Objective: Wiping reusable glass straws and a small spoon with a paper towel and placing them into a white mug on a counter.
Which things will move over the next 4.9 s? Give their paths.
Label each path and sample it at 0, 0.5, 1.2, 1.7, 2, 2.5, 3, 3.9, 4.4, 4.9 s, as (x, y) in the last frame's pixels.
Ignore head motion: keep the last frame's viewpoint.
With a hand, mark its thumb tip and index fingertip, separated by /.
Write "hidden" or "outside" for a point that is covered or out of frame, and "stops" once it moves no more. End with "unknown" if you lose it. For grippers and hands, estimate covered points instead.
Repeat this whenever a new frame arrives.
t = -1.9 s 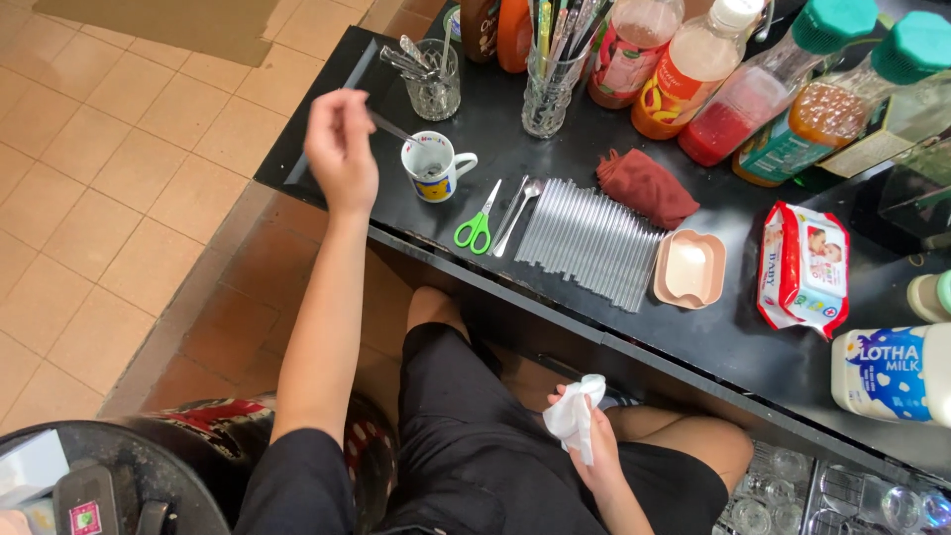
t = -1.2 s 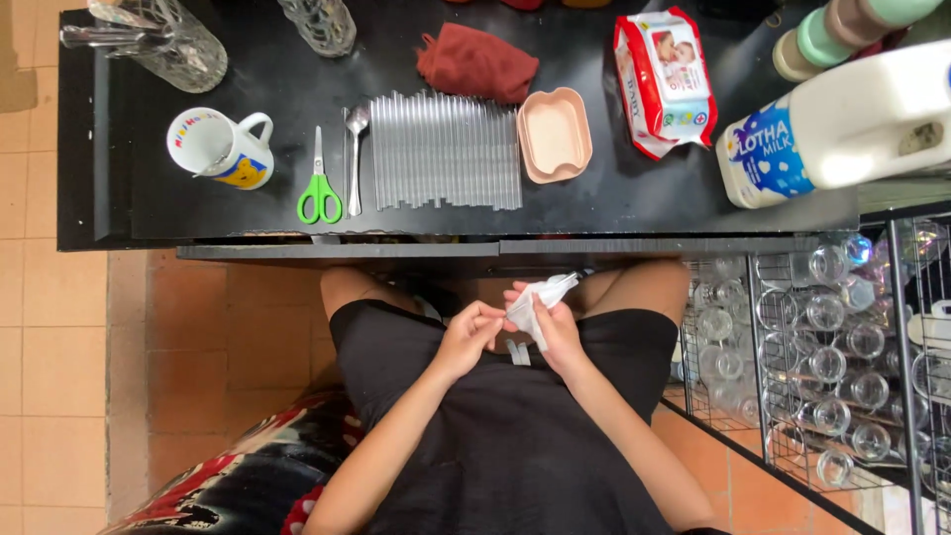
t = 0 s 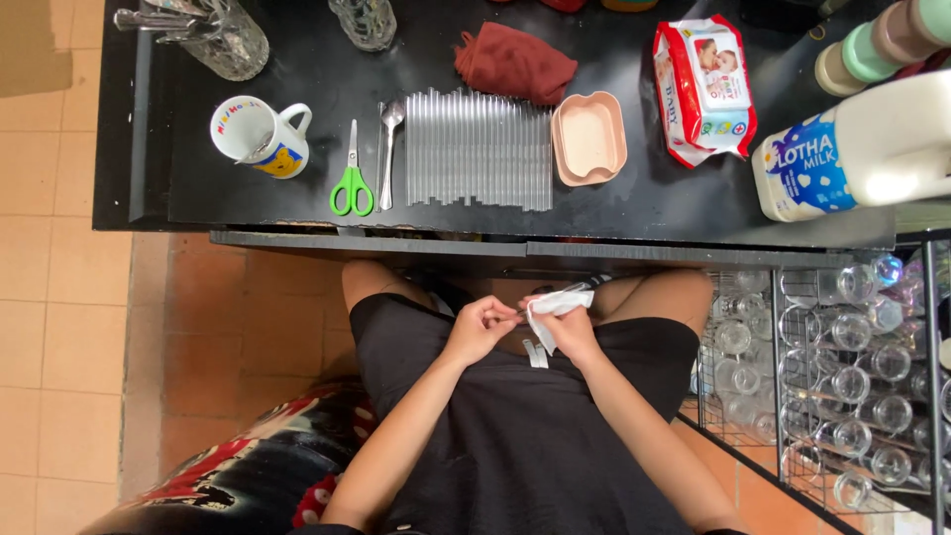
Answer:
white paper towel: (556, 308) (550, 302) (552, 302) (547, 305) (581, 285) (560, 288) (548, 294) (576, 280) (578, 280) (560, 287)
right hand: (534, 307)/(527, 298) (534, 303)/(524, 297) (542, 298)/(531, 288) (529, 313)/(519, 301) (576, 273)/(568, 262) (555, 283)/(545, 270) (539, 293)/(531, 284) (574, 271)/(564, 266) (577, 270)/(568, 266) (552, 283)/(546, 272)

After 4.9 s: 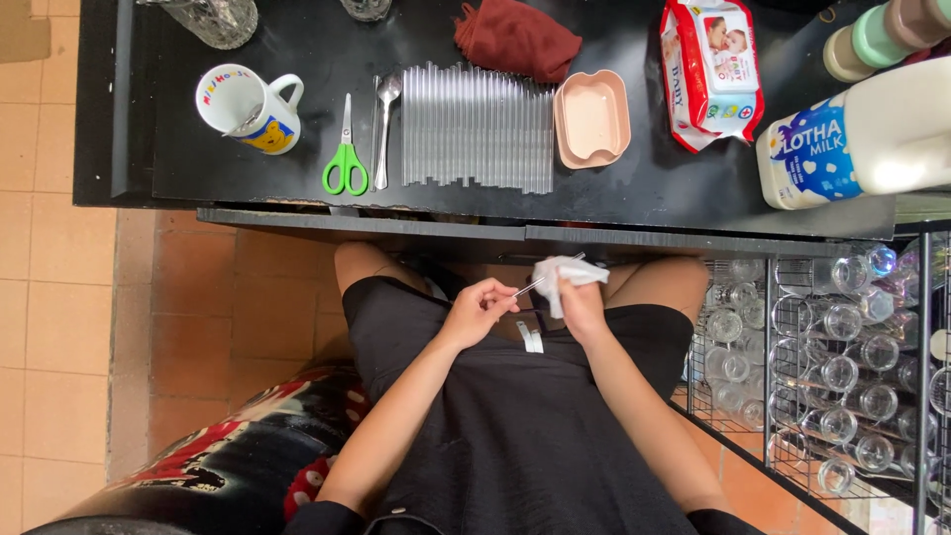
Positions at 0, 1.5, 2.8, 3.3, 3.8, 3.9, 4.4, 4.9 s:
white paper towel: (565, 276) (542, 307) (537, 308) (572, 277) (571, 280) (557, 288) (575, 279) (573, 278)
thin straw-like stirrer: (541, 281) (391, 155) (401, 160) stops
metal spoon: hidden hidden (410, 241) (541, 297) stops
left hand: (512, 300)/(516, 295) (385, 191)/(381, 181) (400, 305)/(416, 296) (522, 321)/(532, 315) (520, 317)/(525, 316) stops
right hand: (557, 272)/(551, 261) (535, 302)/(524, 295) (537, 298)/(519, 291) (565, 274)/(553, 259) (556, 279)/(548, 275) (539, 297)/(529, 288) (559, 280)/(557, 264) (556, 278)/(551, 267)

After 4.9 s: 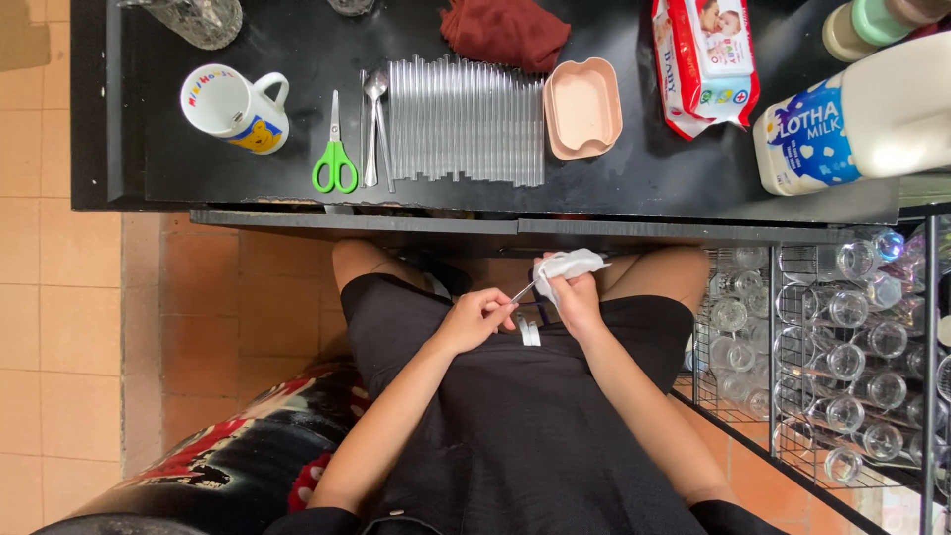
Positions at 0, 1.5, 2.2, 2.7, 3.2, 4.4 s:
white paper towel: (566, 267) (569, 259) (563, 270) (545, 278) (571, 266) (537, 283)
right hand: (548, 268)/(544, 257) (552, 261)/(545, 253) (544, 273)/(542, 259) (532, 287)/(524, 276) (554, 267)/(552, 255) (522, 293)/(514, 282)

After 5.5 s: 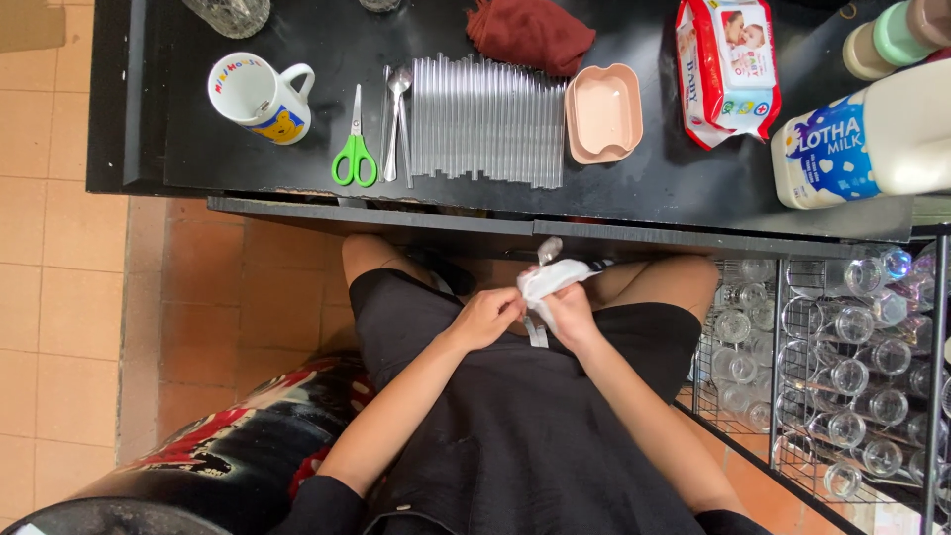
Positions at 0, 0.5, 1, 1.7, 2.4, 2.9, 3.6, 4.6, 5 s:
white paper towel: (551, 281) (594, 274) (597, 276) (581, 272) (556, 281) (545, 289) (545, 281) (587, 272) (551, 288)
metal spoon: (538, 269) (546, 296) (545, 295) (541, 297) (357, 160) (364, 139) stops
small thin metal spoon: hidden hidden hidden hidden hidden hidden (231, 116) (547, 292) (530, 294)
left hand: (523, 304)/(520, 314) (527, 314)/(513, 322) (527, 312)/(511, 322) (525, 313)/(510, 323) (352, 214)/(368, 231) (326, 174)/(341, 192) (253, 141)/(284, 156) (527, 310)/(525, 323) (521, 304)/(521, 317)
right hand: (534, 289)/(529, 273) (575, 276)/(586, 257) (577, 270)/(583, 258) (568, 271)/(563, 257) (539, 290)/(533, 278) (530, 300)/(524, 287) (537, 293)/(528, 278) (572, 273)/(564, 264) (536, 305)/(527, 288)

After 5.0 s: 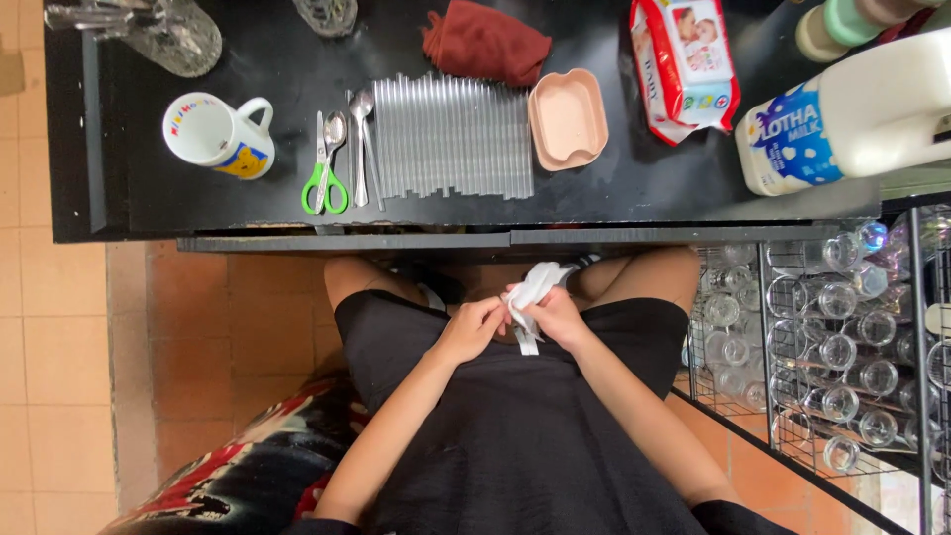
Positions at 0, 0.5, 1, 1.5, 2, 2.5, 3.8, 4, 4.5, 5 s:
white paper towel: (533, 288) (571, 276) (573, 275) (558, 275) (584, 266) (566, 268) (536, 284) (545, 276) (566, 264) (549, 268)
small thin metal spoon: (513, 297) (526, 295) (532, 300) (519, 296) (528, 295) (520, 295) (516, 290) (517, 306) (502, 282) (308, 183)
left hand: (503, 309)/(505, 321) (504, 310)/(504, 325) (510, 313)/(505, 327) (508, 310)/(502, 322) (511, 313)/(504, 324) (510, 312)/(501, 322) (513, 321)/(498, 328) (514, 323)/(498, 330) (490, 323)/(480, 322) (312, 213)/(311, 230)
right hand: (520, 306)/(510, 290) (553, 272)/(551, 264) (567, 265)/(549, 257) (539, 278)/(517, 273) (560, 261)/(548, 259) (539, 279)/(542, 264) (518, 302)/(524, 281) (524, 289)/(523, 282) (550, 270)/(546, 265) (530, 277)/(529, 274)

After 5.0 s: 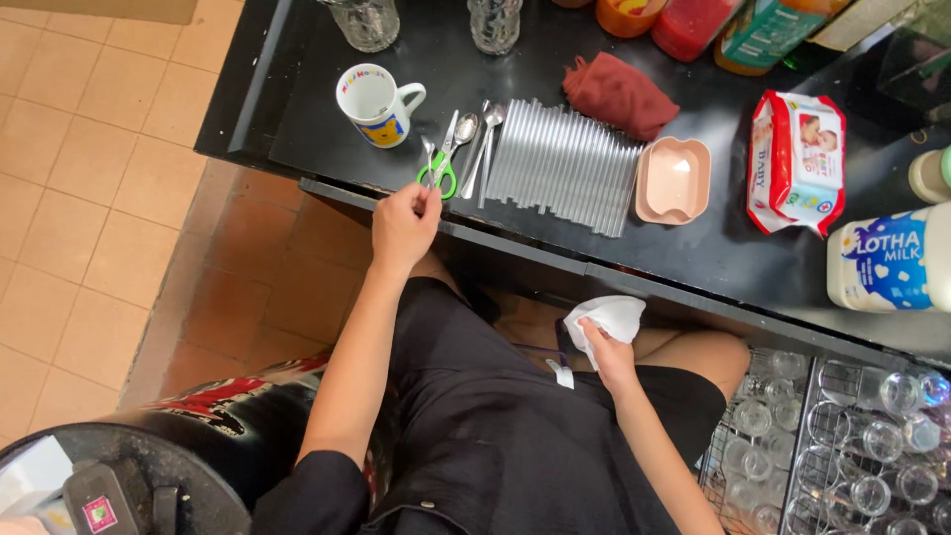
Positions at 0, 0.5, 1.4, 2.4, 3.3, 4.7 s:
white paper towel: (605, 320) (599, 326) (597, 321) (628, 329) (628, 331) (598, 328)
small thin metal spoon: (429, 168) (443, 164) (466, 158) stops
small flat-handled metal utensil: hidden (399, 126) (546, 300) (579, 338) (576, 338) (566, 340)
left hand: (436, 191)/(427, 206) (394, 115)/(412, 150) (539, 344)/(538, 358) (557, 353)/(556, 360) (556, 353)/(538, 362) (559, 346)/(551, 362)
right hand: (585, 322)/(582, 319) (581, 328)/(579, 322) (599, 323)/(584, 318) (608, 327)/(605, 321) (611, 321)/(603, 318) (583, 333)/(574, 330)

